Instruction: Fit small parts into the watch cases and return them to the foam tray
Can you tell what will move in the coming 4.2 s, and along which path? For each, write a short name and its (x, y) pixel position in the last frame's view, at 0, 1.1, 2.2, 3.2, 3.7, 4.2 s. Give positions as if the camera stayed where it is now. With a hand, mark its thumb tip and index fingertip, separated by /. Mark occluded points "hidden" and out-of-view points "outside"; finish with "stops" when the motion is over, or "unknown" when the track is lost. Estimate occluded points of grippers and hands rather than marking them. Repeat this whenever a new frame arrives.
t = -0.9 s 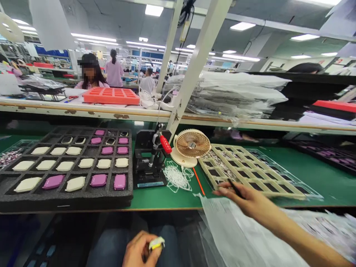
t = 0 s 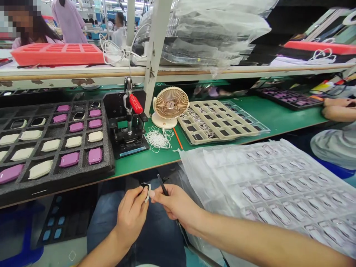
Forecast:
white watch case with yellow battery: (146, 191) (176, 229) outside (141, 205) (143, 199) (142, 201)
white watch back cover: hidden hidden outside (160, 200) (147, 198) (145, 201)
black pry stick: (164, 187) hidden outside (177, 207) (159, 212) hidden
left hand: (142, 198)/(149, 189) (181, 234)/(173, 217) outside (142, 203)/(145, 196) (143, 203)/(140, 189) (143, 208)/(139, 191)
right hand: (147, 188)/(155, 198) outside outside (160, 207)/(161, 203) (149, 207)/(146, 199) (148, 212)/(144, 204)

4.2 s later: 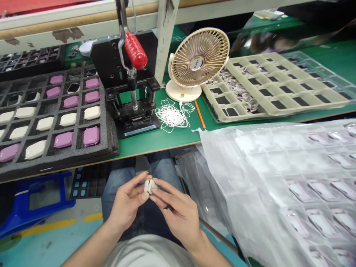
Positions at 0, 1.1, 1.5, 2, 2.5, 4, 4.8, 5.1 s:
white watch case with yellow battery: (148, 186) (149, 186) (149, 170) (148, 134) (147, 147) hidden hidden hidden
closed white watch case: hidden hidden hidden hidden (134, 115) (47, 111) stops
white watch back cover: (152, 186) (151, 185) (149, 169) (149, 133) (147, 146) hidden hidden hidden
black pry stick: hidden (162, 197) (163, 162) hidden hidden hidden hidden hidden
red-handled press lever: (135, 50) (135, 50) (135, 50) (137, 57) outside outside (124, 20) (133, 54)
left hand: (149, 194)/(145, 175) (146, 183)/(144, 176) (141, 172)/(152, 161) (143, 135)/(151, 131) (141, 149)/(148, 142) unknown
right hand: (154, 197)/(150, 191) (150, 191)/(154, 199) (153, 157)/(158, 174) (126, 40)/(104, 1) (139, 120)/(133, 114) (34, 109)/(42, 108) outside (158, 59)/(149, 60)

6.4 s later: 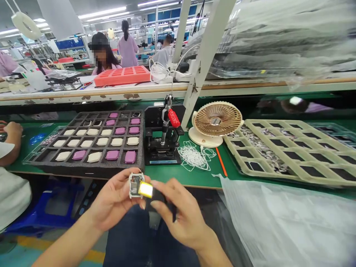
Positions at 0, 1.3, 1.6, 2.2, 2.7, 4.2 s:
white watch case with yellow battery: (136, 185) (147, 195) (148, 198) (153, 195) (157, 201) (156, 202)
black pry stick: (173, 211) (166, 229) (174, 211) (174, 201) (196, 205) (183, 227)
left hand: (131, 184)/(137, 169) (147, 201)/(147, 184) (149, 201)/(149, 184) (154, 195)/(154, 182) (163, 197)/(162, 191) (160, 198)/(162, 191)
right hand: (160, 198)/(154, 181) (157, 202)/(148, 196) (155, 204)/(154, 195) (158, 199)/(160, 196) (202, 200)/(182, 194) (168, 214)/(166, 211)

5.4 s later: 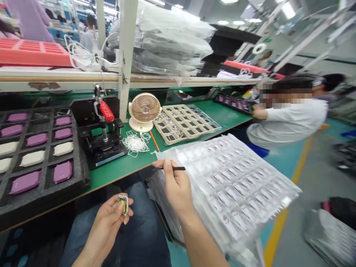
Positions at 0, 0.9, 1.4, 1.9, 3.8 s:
white watch case with yellow battery: (123, 204) (122, 215) (123, 203) (127, 209) (154, 247)
black pry stick: (174, 168) (176, 124) (165, 151) (140, 211) hidden
left hand: (126, 201)/(127, 195) (125, 213)/(128, 205) (129, 204)/(129, 200) (131, 209)/(132, 202) (160, 249)/(153, 236)
right hand: (167, 158)/(156, 164) (174, 129)/(176, 125) unknown

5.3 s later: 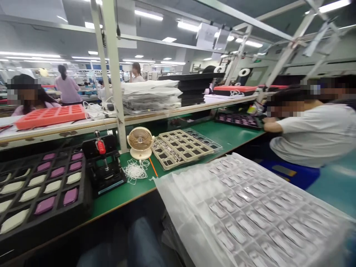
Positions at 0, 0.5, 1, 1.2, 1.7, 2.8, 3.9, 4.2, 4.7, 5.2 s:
white watch case with yellow battery: hidden hidden (108, 237) (107, 228) (108, 222) (109, 227) (113, 234) (113, 228) (115, 186) (111, 199)
white watch back cover: hidden hidden (121, 221) (120, 212) (112, 221) (110, 226) (114, 233) (113, 227) (115, 186) (112, 198)
black pry stick: hidden hidden (136, 228) (134, 220) (124, 235) (119, 246) (126, 239) (126, 237) (119, 199) (115, 174)
red-handled press lever: (101, 147) (101, 147) (101, 147) (101, 147) (101, 147) (101, 147) (101, 147) (101, 147) (105, 148) (96, 121)

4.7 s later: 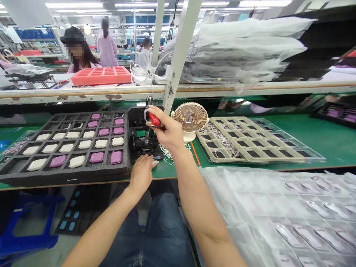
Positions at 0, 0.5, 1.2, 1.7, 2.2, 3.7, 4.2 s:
white watch case with yellow battery: hidden (146, 147) (167, 149) (103, 123) (106, 122) stops
white watch case with yellow battery: (155, 162) (151, 173) (148, 147) hidden hidden hidden hidden
white watch case with yellow battery: (119, 115) (119, 115) (119, 115) (119, 115) (119, 115) (120, 113) (97, 133)
white watch back cover: hidden (146, 146) (167, 148) (103, 123) (106, 122) stops
white watch back cover: (155, 162) (152, 172) (147, 147) hidden hidden hidden hidden
black pry stick: (161, 177) (158, 150) (174, 158) (160, 118) (137, 57) hidden (183, 189)
red-handled press lever: (154, 119) (147, 84) stops
left hand: (154, 163)/(159, 160) (148, 172)/(154, 168) (145, 153)/(152, 146) (154, 156)/(150, 143) (149, 155)/(148, 144) (126, 107)/(124, 107) (100, 131)/(105, 127)
right hand: (152, 123)/(148, 111) (154, 147)/(149, 145) (167, 154)/(169, 148) (102, 123)/(105, 119) (120, 62)/(133, 67) (178, 178)/(173, 180) (197, 178)/(175, 183)

